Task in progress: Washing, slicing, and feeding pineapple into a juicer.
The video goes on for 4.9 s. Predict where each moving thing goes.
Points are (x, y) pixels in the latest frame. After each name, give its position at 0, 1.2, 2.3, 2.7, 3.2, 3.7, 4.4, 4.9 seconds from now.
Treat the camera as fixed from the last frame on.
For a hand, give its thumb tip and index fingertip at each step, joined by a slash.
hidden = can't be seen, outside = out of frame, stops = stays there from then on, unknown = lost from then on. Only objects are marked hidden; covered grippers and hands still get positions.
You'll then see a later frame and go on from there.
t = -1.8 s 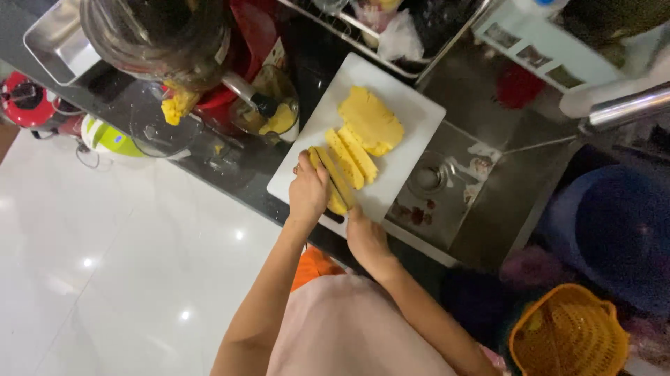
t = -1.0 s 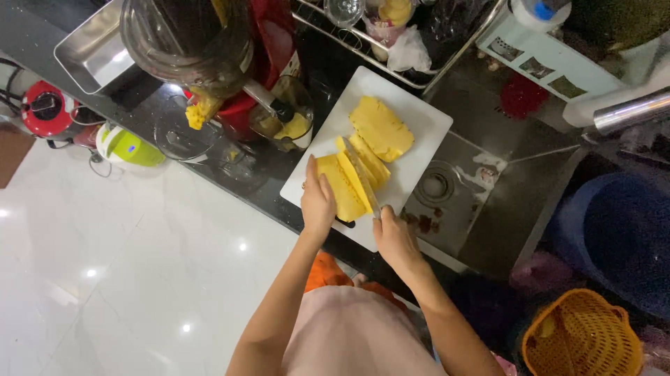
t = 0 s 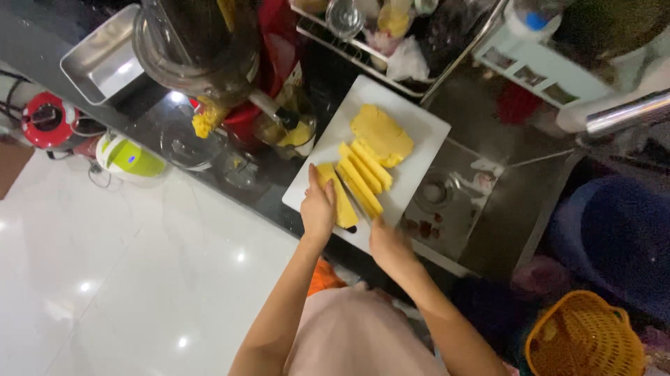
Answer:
large steel kitchen knife: (358, 205) (344, 178) (336, 195) (343, 199) (350, 209) (434, 186) (423, 158) (481, 179)
peeled pineapple piece: (337, 196) (336, 184) (324, 193) (328, 187) (315, 199) (338, 197) (344, 192) hidden
small pineapple bit: hidden hidden hidden hidden hidden hidden (383, 197) (407, 212)
left hand: (331, 180)/(308, 163) (330, 177)/(308, 165) (323, 195)/(308, 173) (329, 192)/(321, 181) (317, 200)/(309, 193) (331, 200)/(325, 192) (342, 191)/(340, 184) outside
right hand: (369, 225)/(374, 219) (363, 209)/(367, 206) (358, 222)/(362, 218) (359, 217)/(364, 212) (362, 225)/(368, 219) (400, 229)/(411, 215) (384, 201)/(394, 193) (418, 214)/(442, 197)

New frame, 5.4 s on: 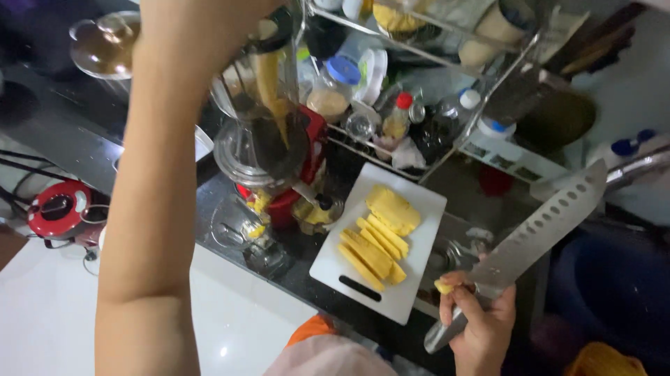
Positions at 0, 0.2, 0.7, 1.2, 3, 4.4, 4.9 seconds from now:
large steel kitchen knife: (529, 240) (531, 239) (531, 248) (530, 264) (464, 286) (454, 295) (461, 312)
wide pineapple strip: (367, 254) (367, 254) (367, 254) (367, 254) (367, 254) (351, 166) (316, 129)
right hand: (456, 286)/(480, 257) (456, 284)/(483, 254) (455, 289)/(483, 262) (477, 294)/(488, 273) (450, 310)/(450, 311) (444, 321)/(444, 323) (447, 335)/(444, 335)

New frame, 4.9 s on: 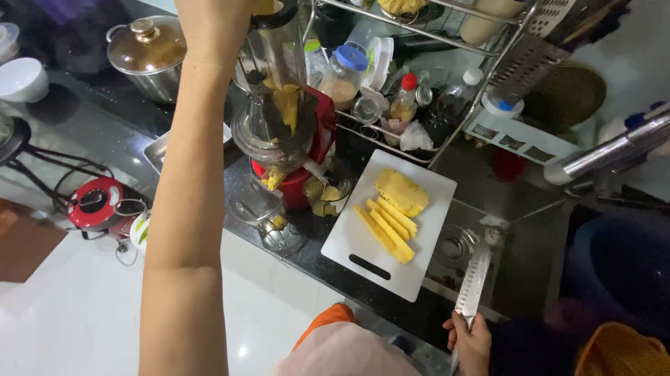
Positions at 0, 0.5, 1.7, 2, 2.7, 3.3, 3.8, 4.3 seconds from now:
large steel kitchen knife: (471, 290) (459, 284) (449, 274) (457, 279) (440, 262) (393, 219) (393, 226) (395, 262)
wide pineapple strip: (317, 97) (276, 53) hidden hidden hidden hidden hidden hidden
right hand: (456, 312)/(454, 313) (444, 307)/(443, 310) (435, 297)/(433, 301) (442, 303)/(440, 306) (437, 291)/(437, 286) (402, 251)/(406, 237) (406, 260)/(412, 251) (402, 287)/(404, 281)

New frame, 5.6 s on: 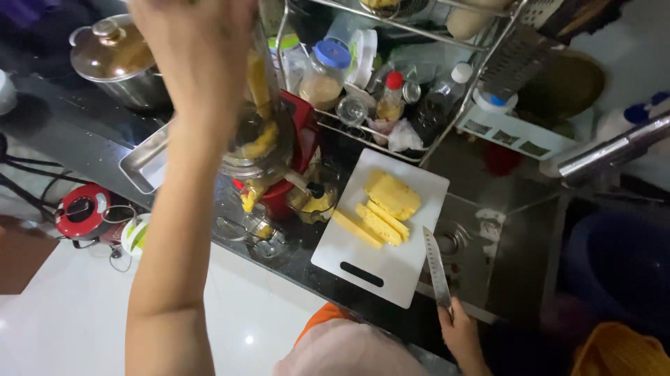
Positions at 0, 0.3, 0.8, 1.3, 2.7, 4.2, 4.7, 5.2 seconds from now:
large steel kitchen knife: (438, 275) (447, 272) (451, 278) stops
long pineapple strip: (357, 229) (355, 227) (379, 204) outside hidden hidden hidden hidden
pineapple strip: (379, 225) (379, 225) (379, 225) (379, 225) (232, 50) hidden hidden hidden
pineapple strip: (388, 219) (388, 219) (388, 219) (388, 219) (388, 219) (381, 230) (183, 22) hidden

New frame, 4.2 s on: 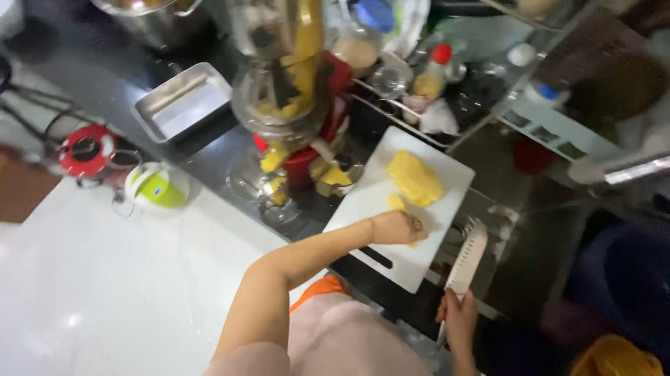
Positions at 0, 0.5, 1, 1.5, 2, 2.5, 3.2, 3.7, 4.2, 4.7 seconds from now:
large steel kitchen knife: (465, 268) (463, 270) (466, 270) (465, 268) (433, 236) (422, 248) (401, 225) (402, 225) (405, 229) (394, 224)
peeled pineapple half: (416, 178) (416, 178) (416, 178) (420, 183) (407, 195) (392, 225) (392, 224) (394, 221) (386, 225) (385, 226)
pineapple strip: (402, 216) outside hidden hidden hidden hidden hidden hidden hidden hidden
left hand: (415, 239)/(417, 233) outside unknown
right hand: (448, 290)/(447, 296) (447, 289)/(448, 291) (452, 292)/(454, 293) (448, 285)/(448, 290) (428, 243)/(429, 238) (428, 275)/(433, 262) (415, 259)/(419, 254) (416, 251)/(415, 256) (421, 262)/(428, 257) (411, 256)/(416, 253)

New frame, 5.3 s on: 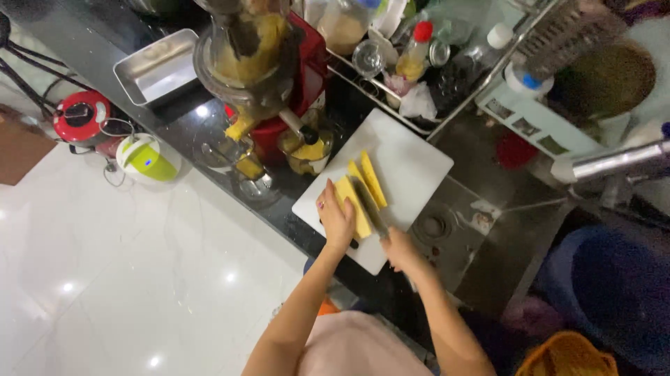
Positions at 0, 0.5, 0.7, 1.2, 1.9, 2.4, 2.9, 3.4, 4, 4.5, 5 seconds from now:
large steel kitchen knife: (372, 212) (370, 212) (371, 212) (365, 212) (355, 204) (373, 206) (358, 212) (360, 212) (351, 211) (348, 210) (379, 207)
peeled pineapple half: (352, 207) (349, 206) (352, 204) (353, 202) (350, 200) (347, 205) (351, 204) (349, 202) (342, 204) (337, 202) (336, 200)
left hand: (348, 200)/(330, 180) (347, 195)/(339, 179) (352, 193)/(340, 178) (355, 192)/(342, 175) (353, 193)/(340, 174) (334, 199)/(326, 178) (339, 198)/(337, 178) (340, 198)/(335, 178) (334, 212)/(336, 194) (332, 214)/(334, 196) (335, 200)/(327, 182)
right hand: (383, 238)/(389, 236) (374, 242)/(379, 237) (377, 245)/(385, 235) (367, 244)/(374, 245) (364, 236)/(367, 236) (380, 236)/(387, 224) (363, 243)/(372, 240) (370, 244)/(376, 242) (359, 241)/(369, 238) (358, 238)/(364, 236) (378, 240)/(386, 242)

